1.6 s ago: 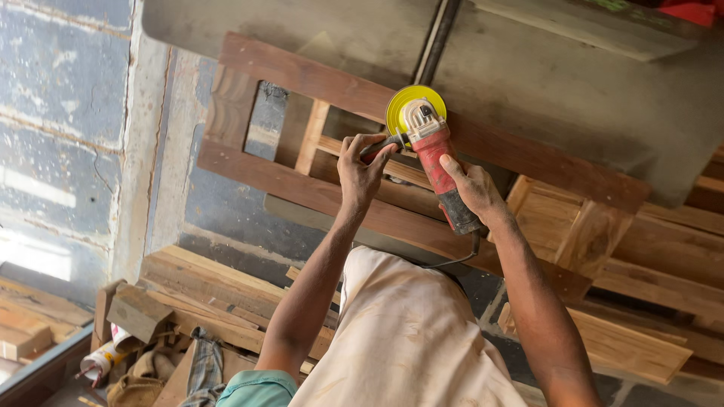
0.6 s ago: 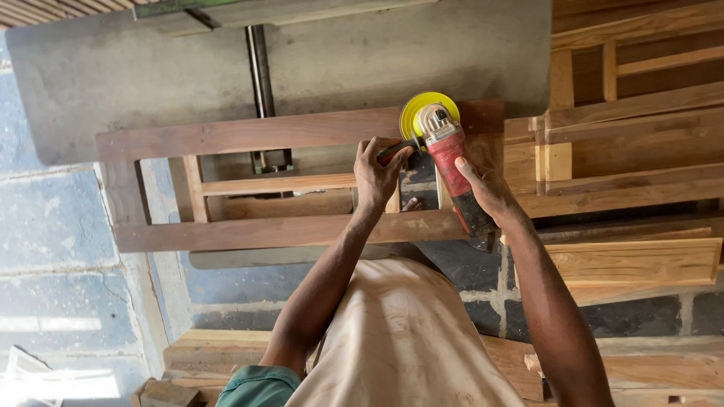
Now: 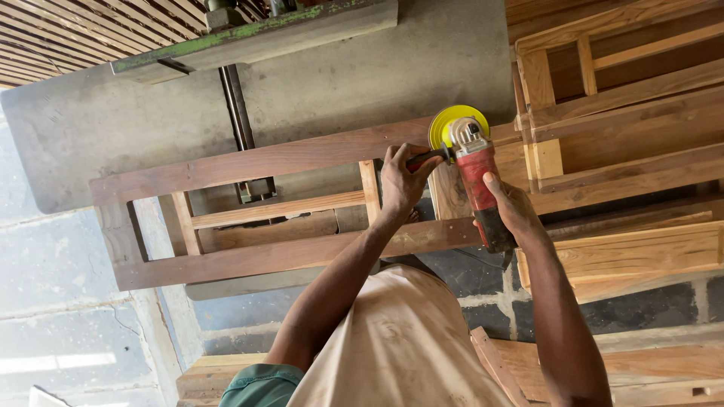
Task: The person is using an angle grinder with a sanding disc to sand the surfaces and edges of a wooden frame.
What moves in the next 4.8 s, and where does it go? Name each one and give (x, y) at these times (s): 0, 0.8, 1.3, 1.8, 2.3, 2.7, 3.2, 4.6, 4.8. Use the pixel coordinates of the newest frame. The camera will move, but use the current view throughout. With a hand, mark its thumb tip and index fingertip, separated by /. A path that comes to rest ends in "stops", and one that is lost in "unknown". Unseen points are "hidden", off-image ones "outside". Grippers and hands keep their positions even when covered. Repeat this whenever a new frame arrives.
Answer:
red angle grinder with yellow disc: (476, 172) (464, 155) (472, 208) (470, 208) (458, 265) (454, 294) (467, 284) (462, 309) (461, 315)
left hand: (439, 160)/(425, 152) (426, 137)/(416, 127) (438, 189)/(427, 178) (437, 186)/(427, 172) (426, 243)/(418, 228) (426, 267)/(419, 252) (442, 254)/(436, 238) (441, 282)/(436, 264) (437, 282)/(432, 264)
right hand: (490, 174)/(478, 199) (470, 163)/(462, 181) (480, 217)/(465, 229) (477, 216)/(462, 229) (465, 277)/(450, 284) (458, 308)/(444, 311) (471, 294)/(454, 299) (466, 319)/(450, 324) (462, 326)/(448, 326)

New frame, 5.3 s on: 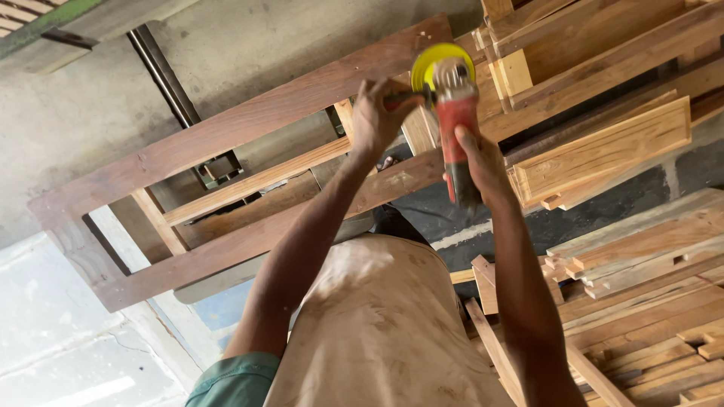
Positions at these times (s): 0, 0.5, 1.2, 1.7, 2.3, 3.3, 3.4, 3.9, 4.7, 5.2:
red angle grinder with yellow disc: (456, 120) (456, 155) (470, 205) (504, 229) (490, 217) (115, 319) (112, 320) (159, 301) (216, 274) (262, 256)
dark wooden frame with light slats: (267, 177) (267, 177) (267, 177) (232, 182) (241, 161) (245, 138) stops
left hand: (418, 100)/(404, 91) (416, 148)/(401, 138) (432, 197)/(415, 186) (334, 206)/(299, 179) (321, 208)/(290, 173) (102, 344)/(98, 344) (102, 343)/(100, 344) (145, 317)/(139, 315) (190, 290)/(183, 284) (229, 267)/(221, 259)
right hand: (460, 128)/(449, 144) (462, 163)/(458, 177) (476, 212)/(469, 218) (489, 261)/(487, 247) (477, 251)/(472, 227) (110, 329)/(134, 312) (102, 330)/(125, 315) (153, 306)/(184, 298) (217, 274)/(241, 269) (264, 258)/(279, 250)

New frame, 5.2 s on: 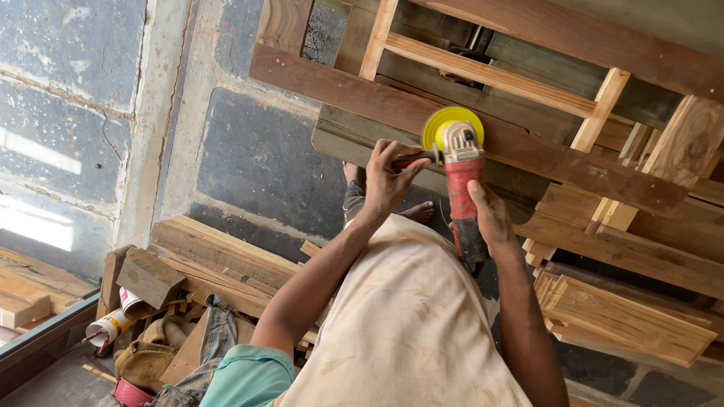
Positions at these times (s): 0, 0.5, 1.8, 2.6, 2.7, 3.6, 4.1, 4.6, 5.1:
red angle grinder with yellow disc: (463, 180) (419, 166) (461, 196) (546, 218) (525, 201) (330, 128) (437, 167) (531, 207) (631, 245)
left hand: (428, 163)/(418, 150) (379, 152)/(367, 138) (430, 171)/(423, 156) (525, 183)/(515, 168) (498, 170)/(487, 156) (284, 129)/(277, 122) (401, 153)/(392, 143) (503, 193)/(495, 179) (612, 221)/(606, 204)
right hand: (476, 183)/(459, 188) (426, 171)/(422, 174) (471, 196)/(456, 201) (560, 217)/(529, 227) (539, 201)/(511, 212) (332, 134)/(347, 143) (447, 174)/(443, 176) (540, 218)/(525, 220) (644, 250)/(607, 255)

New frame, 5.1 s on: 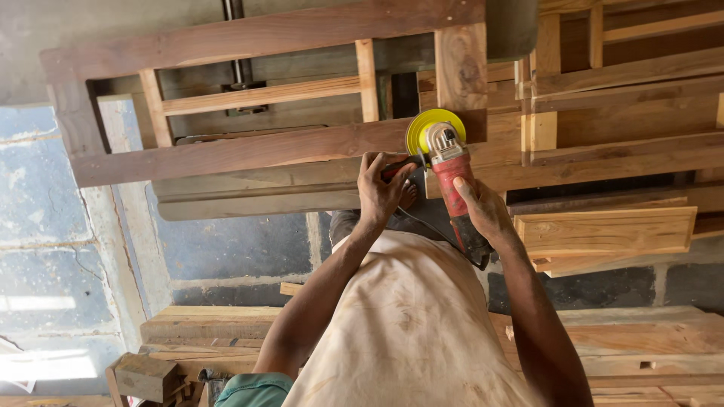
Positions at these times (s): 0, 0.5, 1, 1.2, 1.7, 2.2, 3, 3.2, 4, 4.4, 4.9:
red angle grinder with yellow disc: (451, 179) (527, 174) (457, 184) (430, 188) (351, 202) (267, 215) (106, 222) (87, 211) (258, 197) (344, 195) (403, 193)
left hand: (414, 167)/(403, 155) (492, 148)/(482, 135) (424, 154)/(415, 143) (395, 160)/(387, 149) (314, 178)/(306, 166) (227, 199)/(222, 189) (57, 237)/(54, 231) (45, 230)/(43, 226) (218, 203)/(210, 192) (303, 197)/(293, 185) (361, 191)/(351, 179)
right hand: (461, 178)/(455, 193) (534, 177)/(514, 183) (469, 191)/(444, 200) (442, 196)/(421, 204) (359, 209)/(348, 219) (270, 225)/(267, 234) (98, 235)/(131, 238) (71, 217)/(113, 219) (265, 196)/(279, 215) (353, 195)/(354, 208) (413, 194)/(406, 212)

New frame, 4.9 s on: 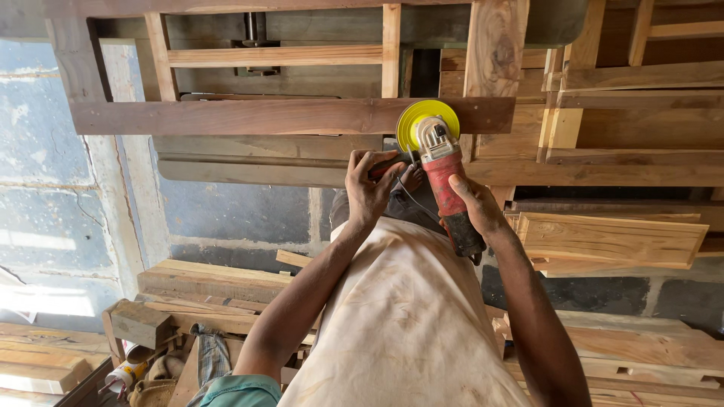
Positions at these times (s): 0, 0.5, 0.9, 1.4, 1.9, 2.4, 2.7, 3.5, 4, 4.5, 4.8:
red angle grinder with yellow disc: (445, 174) (509, 184) (419, 165) (388, 162) (518, 179) (465, 175) (390, 162) (537, 127) (554, 23) (555, 41) (545, 107)
left hand: (403, 167)/(393, 153) (472, 163)/(465, 148) (375, 166)/(366, 153) (345, 166)/(335, 157) (478, 157)/(468, 144) (421, 161)/(416, 146) (347, 162)/(337, 152) (504, 93)/(490, 79) outside (524, 2)/outside (512, 74)/(498, 61)
right hand: (455, 177)/(443, 194) (519, 189)/(494, 205) (429, 168)/(424, 182) (401, 163)/(400, 184) (534, 173)/(516, 184) (475, 176)/(462, 188) (398, 167)/(403, 183) (548, 120)/(519, 148) (568, 7)/(531, 57) (571, 31)/(534, 75) (555, 105)/(523, 137)

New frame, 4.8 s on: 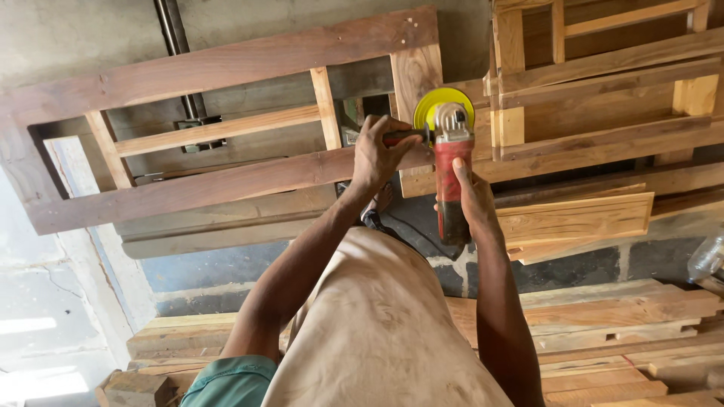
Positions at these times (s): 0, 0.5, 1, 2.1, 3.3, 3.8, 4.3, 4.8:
red angle grinder with yellow disc: (452, 162) (463, 226) (429, 128) (434, 190) (248, 271) (83, 280) (98, 268) (212, 262)
left hand: (418, 140)/(405, 128) (430, 202)/(419, 186) (393, 106)/(379, 93) (396, 173)/(382, 161) (211, 299)/(199, 298) (60, 304)/(52, 303) (73, 289)/(64, 285) (176, 280)/(165, 272)
right hand: (460, 160)/(444, 182) (468, 224)/(454, 235) (437, 125)/(424, 149) (439, 186)/(429, 201) (251, 276)/(268, 266) (70, 284)/(111, 284) (90, 272)/(132, 261) (215, 264)/(243, 254)

